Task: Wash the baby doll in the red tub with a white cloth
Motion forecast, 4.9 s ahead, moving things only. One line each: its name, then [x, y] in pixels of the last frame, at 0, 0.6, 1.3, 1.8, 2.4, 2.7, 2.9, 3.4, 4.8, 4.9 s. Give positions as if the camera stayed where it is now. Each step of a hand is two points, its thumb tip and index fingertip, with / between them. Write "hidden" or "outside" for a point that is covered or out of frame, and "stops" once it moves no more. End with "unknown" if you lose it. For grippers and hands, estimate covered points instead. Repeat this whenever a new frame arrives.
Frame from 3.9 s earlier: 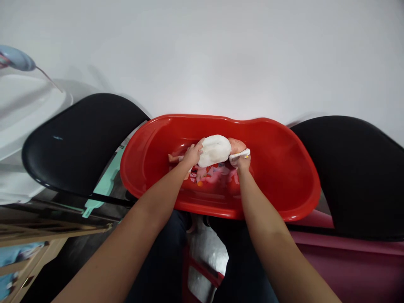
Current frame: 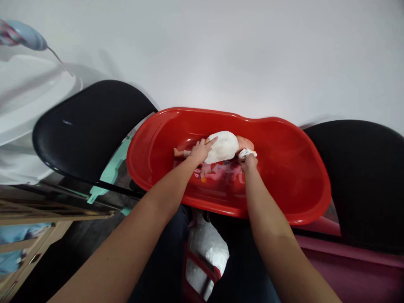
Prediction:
white washcloth with small prints: [247, 153] [238, 153] [229, 147] [233, 146] [233, 145] [213, 152] [211, 159] [223, 166] [217, 147] [221, 146]
right hand: [248, 154]/[247, 148] [244, 149]/[240, 151] [225, 150]/[235, 142] [231, 148]/[236, 142] [231, 148]/[234, 140] [213, 157]/[215, 148] [214, 166]/[214, 159] [223, 163]/[221, 163] [217, 149]/[220, 144] [221, 146]/[223, 143]

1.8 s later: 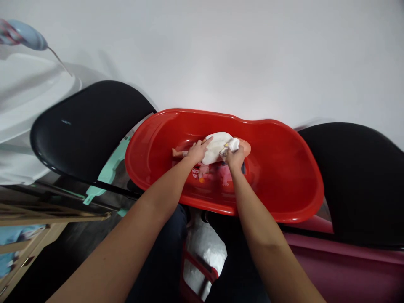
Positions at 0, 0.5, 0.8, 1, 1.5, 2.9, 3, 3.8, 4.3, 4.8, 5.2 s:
white washcloth with small prints: [230, 146] [231, 146] [211, 152] [209, 160] [221, 167] [215, 148] [218, 146] [210, 147] [209, 152] [205, 154] [195, 144]
left hand: [206, 148]/[210, 138] [205, 149]/[210, 138] [206, 150]/[210, 138] [206, 151]/[209, 138] [205, 149]/[209, 138] [205, 148]/[209, 136] [205, 147]/[209, 136] [208, 153]/[210, 139] [203, 155]/[212, 142] [202, 156]/[208, 148] [193, 144]/[196, 138]
right hand: [228, 149]/[234, 143] [228, 149]/[231, 141] [211, 158]/[212, 149] [212, 166]/[212, 159] [220, 163]/[219, 164] [215, 149]/[217, 145] [218, 147]/[221, 144] [209, 150]/[207, 152] [221, 154]/[224, 134] [215, 154]/[213, 140] [214, 149]/[215, 135]

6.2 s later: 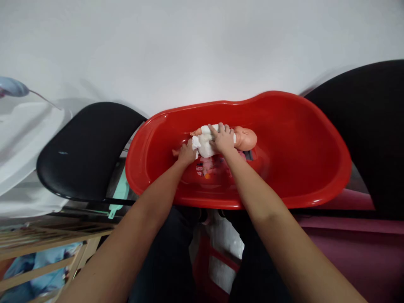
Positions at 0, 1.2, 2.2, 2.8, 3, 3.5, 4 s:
white washcloth with small prints: [194, 146] [202, 147] [196, 146] [179, 147] [192, 140] [193, 142] [187, 139]
left hand: [196, 148]/[191, 140] [201, 145]/[204, 139] [200, 151]/[203, 141] [187, 148]/[182, 146] [192, 142]/[190, 139] [192, 142]/[194, 135] [188, 142]/[188, 133]

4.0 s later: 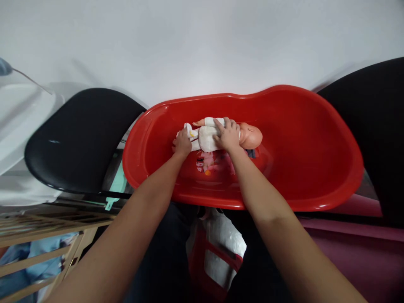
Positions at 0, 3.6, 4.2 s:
white washcloth with small prints: [187, 133] [198, 137] [198, 141]
left hand: [188, 136]/[189, 127] [201, 138]/[199, 130] [203, 143]/[199, 131]

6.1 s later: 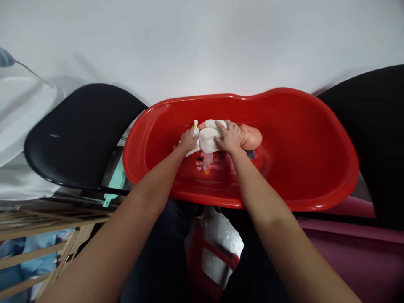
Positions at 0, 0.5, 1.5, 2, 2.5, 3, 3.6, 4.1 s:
white washcloth with small prints: hidden [193, 136] [189, 136] [184, 139] [195, 137] [190, 141] [194, 147] [189, 148]

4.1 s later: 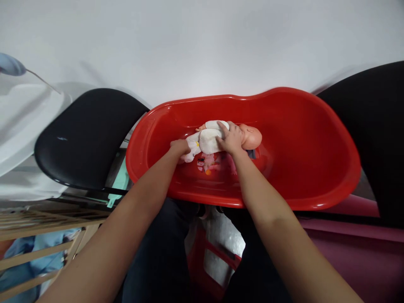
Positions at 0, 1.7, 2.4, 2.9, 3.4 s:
baby doll with white body: [211, 138] [212, 138] [221, 140] [221, 141] [220, 146]
white washcloth with small prints: [191, 149] [216, 170] stops
left hand: [193, 151]/[189, 146] [219, 162]/[219, 158] [221, 140]/[221, 129] [222, 145]/[223, 130] [224, 150]/[227, 144]
right hand: [218, 136]/[219, 122] [219, 137]/[221, 121] [224, 131]/[229, 118] [267, 139]/[254, 137] [262, 137]/[250, 136]

